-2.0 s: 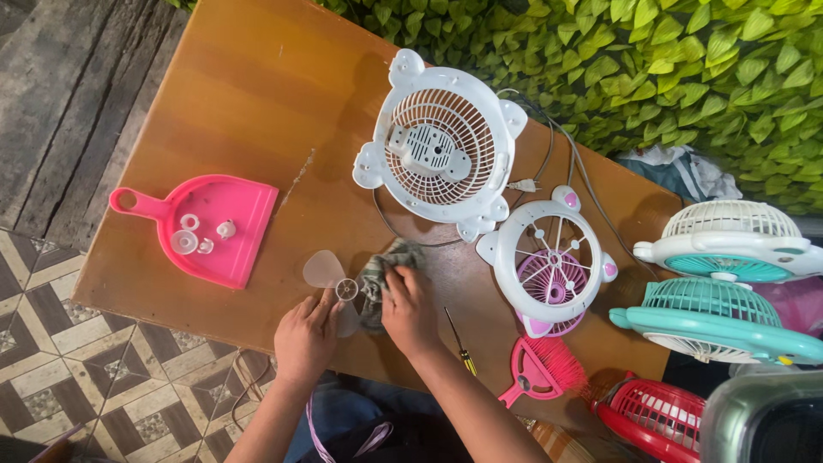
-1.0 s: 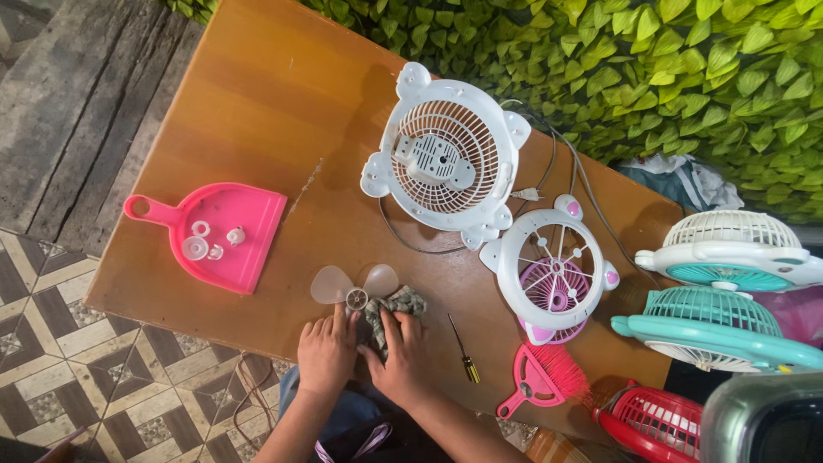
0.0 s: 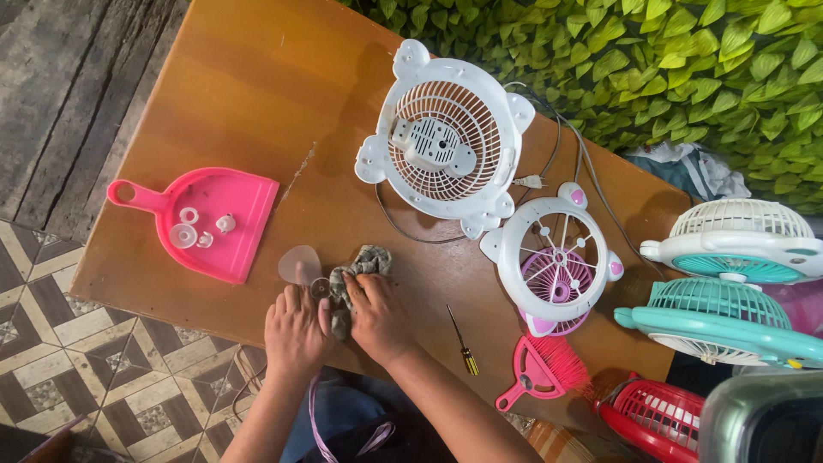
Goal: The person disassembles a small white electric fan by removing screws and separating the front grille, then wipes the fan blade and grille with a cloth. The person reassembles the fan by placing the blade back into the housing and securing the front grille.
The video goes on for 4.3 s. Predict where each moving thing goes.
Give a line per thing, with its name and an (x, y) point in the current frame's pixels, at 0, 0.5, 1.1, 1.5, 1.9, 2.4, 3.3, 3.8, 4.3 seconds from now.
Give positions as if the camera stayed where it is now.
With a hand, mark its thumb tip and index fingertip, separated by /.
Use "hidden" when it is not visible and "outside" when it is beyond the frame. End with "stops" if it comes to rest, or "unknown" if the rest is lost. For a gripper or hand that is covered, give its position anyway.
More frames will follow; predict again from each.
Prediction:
translucent fan blade: (316, 283) (313, 281) (332, 286) (340, 266) (341, 268) (342, 269) (330, 270) (323, 266) (322, 264)
grey-green cloth: (359, 278) (355, 283) (379, 272) (367, 290) (370, 285) (372, 274) (357, 301) (347, 281) (346, 294)
left hand: (327, 303)/(301, 269) (323, 298)/(295, 267) (312, 308)/(317, 269) (327, 303)/(325, 269) (327, 305)/(325, 269) (329, 305)/(326, 270) (330, 303)/(335, 285) (323, 303)/(327, 291) (320, 300)/(323, 287)
right hand: (354, 307)/(345, 277) (358, 316)/(342, 293) (383, 295)/(368, 275) (360, 313)/(356, 285) (367, 313)/(366, 282) (367, 306)/(367, 276) (359, 314)/(364, 290) (342, 295)/(338, 272) (343, 316)/(344, 294)

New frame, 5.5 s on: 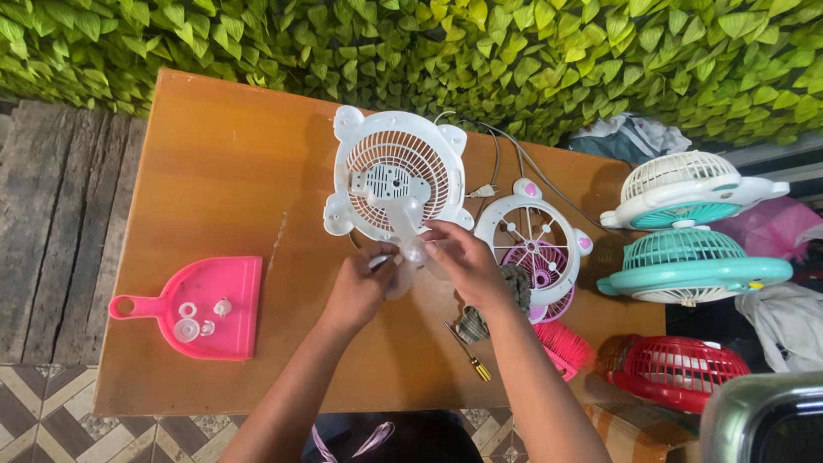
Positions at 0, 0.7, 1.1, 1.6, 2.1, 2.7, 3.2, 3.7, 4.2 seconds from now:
translucent fan blade: (409, 244) (398, 178) (393, 180) (393, 184) (384, 188) (387, 190) (394, 188) stops
left hand: (397, 257)/(400, 257) (363, 213)/(349, 173) (357, 217)/(348, 182) (357, 215)/(347, 180) (361, 214)/(352, 188) (361, 216)/(348, 189) (361, 217)/(348, 188) (362, 216)/(348, 190) (360, 217)/(345, 182)
right hand: (430, 248)/(426, 230) (412, 170)/(410, 174) (406, 175)/(404, 179) (406, 181)/(405, 183) (386, 200)/(395, 186) (395, 196)/(402, 190) (399, 192)/(397, 193) stops

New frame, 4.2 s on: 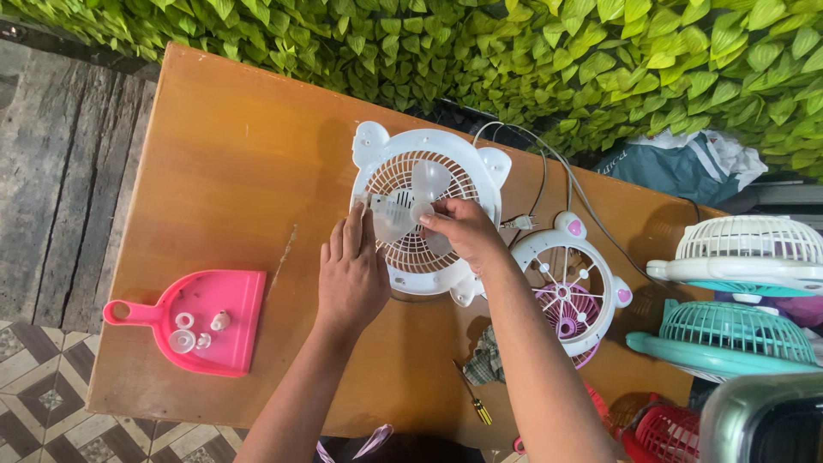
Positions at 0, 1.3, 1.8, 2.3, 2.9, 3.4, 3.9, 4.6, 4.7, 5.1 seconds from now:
grey-green cloth: (485, 358) (485, 358) (485, 358) (485, 358) (513, 358) (468, 356) stops
white front grille with pink ears: (562, 287) (562, 287) (562, 287) (562, 287) (562, 287) (562, 287) (547, 277) (619, 350) (605, 383) (368, 411)
left hand: (376, 253)/(363, 211) (346, 267)/(327, 235) (339, 377)/(337, 344) (334, 389)/(337, 353) (338, 382)/(336, 349) (341, 378)/(336, 347) (344, 377)/(341, 347) (344, 379)/(341, 348) (344, 379)/(341, 348) (271, 393)/(302, 360)
right hand: (422, 218)/(419, 215) (466, 342)/(444, 347) (412, 388)/(411, 379) (408, 390)/(409, 377) (507, 356)/(527, 338) (584, 344)/(595, 338) (572, 316)/(589, 318) (667, 398)/(713, 383) (629, 451)/(682, 428) outside

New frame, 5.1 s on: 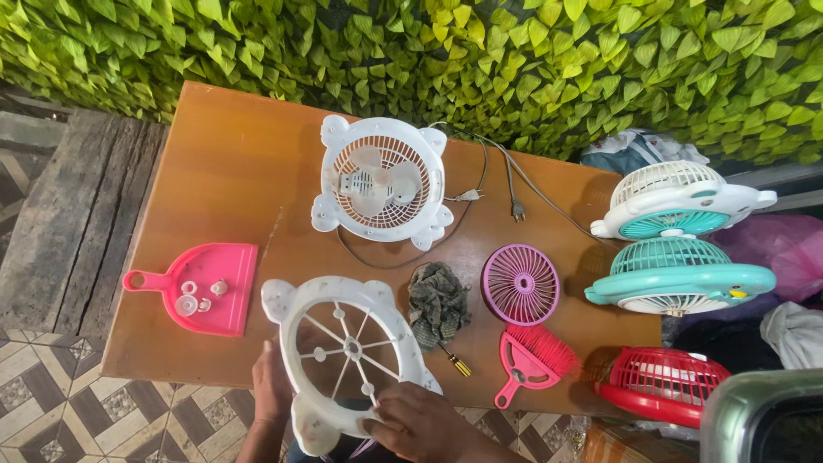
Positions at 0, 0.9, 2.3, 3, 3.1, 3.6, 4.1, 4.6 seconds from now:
grey-green cloth: (438, 305) (445, 299) (305, 284) (288, 315) (291, 318) (321, 344) (397, 313) (392, 285)
white front grille with pink ears: (351, 351) (345, 328) (339, 334) (334, 308) (335, 303) (344, 306) (349, 296) (350, 297)
left hand: (268, 343)/(296, 324) (285, 331)/(292, 334) (268, 330)/(287, 338) (266, 320)/(289, 319) (260, 315)/(287, 314) (282, 307)/(291, 321) (290, 293)/(300, 309) (300, 294)/(299, 302)
right hand: (382, 432)/(368, 425) (451, 307)/(464, 286) (290, 314)/(290, 300) (275, 359)/(267, 332) (274, 376)/(270, 345) (310, 390)/(323, 381) (401, 326)/(396, 297) (395, 296)/(399, 286)

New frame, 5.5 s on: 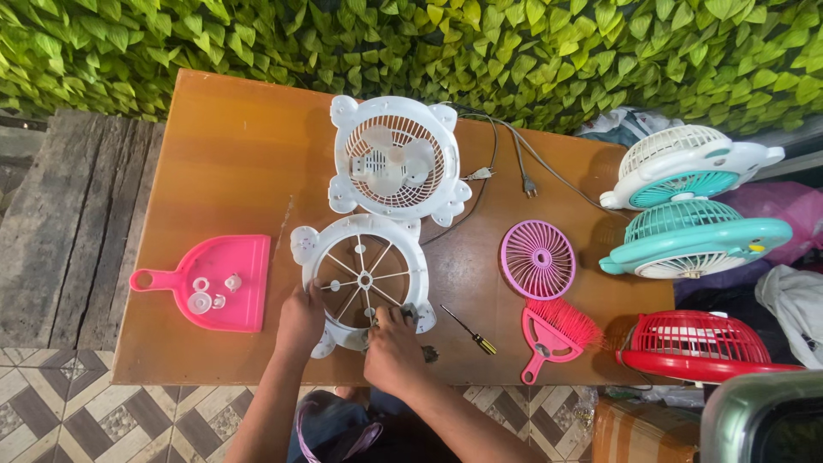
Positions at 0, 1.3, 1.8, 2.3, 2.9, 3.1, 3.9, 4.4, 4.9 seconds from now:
grey-green cloth: (404, 322) hidden (460, 310) (418, 271) (440, 311) (495, 283) (421, 280) (421, 270) (370, 351)
white front grille with pink ears: (365, 280) (370, 302) (371, 292) (372, 291) (372, 290) (372, 290) (375, 292) (373, 288) (368, 290)
left hand: (315, 281)/(316, 293) (301, 321)/(312, 279) (303, 324)/(307, 285) (334, 335)/(317, 295) (355, 343)/(328, 298) (354, 344)/(327, 300) (362, 357)/(328, 302) (362, 354)/(329, 307) (351, 354)/(319, 297)
right hand: (374, 348)/(377, 345) (428, 311)/(430, 272) (472, 298)/(484, 277) (399, 294)/(419, 257) (454, 320)/(456, 303) (501, 306)/(505, 289) (425, 298)/(442, 276) (425, 284)/(439, 269) (368, 386)/(374, 370)

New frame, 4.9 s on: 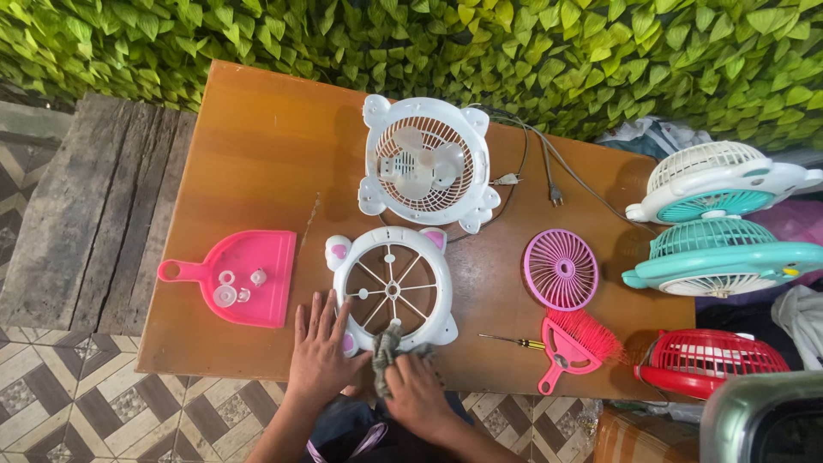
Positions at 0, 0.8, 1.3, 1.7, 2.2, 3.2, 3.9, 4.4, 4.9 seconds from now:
grey-green cloth: (390, 350) (379, 333) (394, 295) (335, 248) (396, 251) (455, 319) (444, 311) (437, 283) (454, 342)
left hand: (373, 353)/(344, 294) (335, 338)/(337, 293) (357, 322)/(328, 278) stops
right hand: (387, 385)/(394, 370) (338, 375)/(341, 345) (394, 301)/(399, 275) (332, 270)/(321, 245) (411, 262)/(403, 232) (471, 312)/(475, 294) (452, 293)/(456, 275) (440, 273)/(447, 251) (444, 354)/(457, 327)

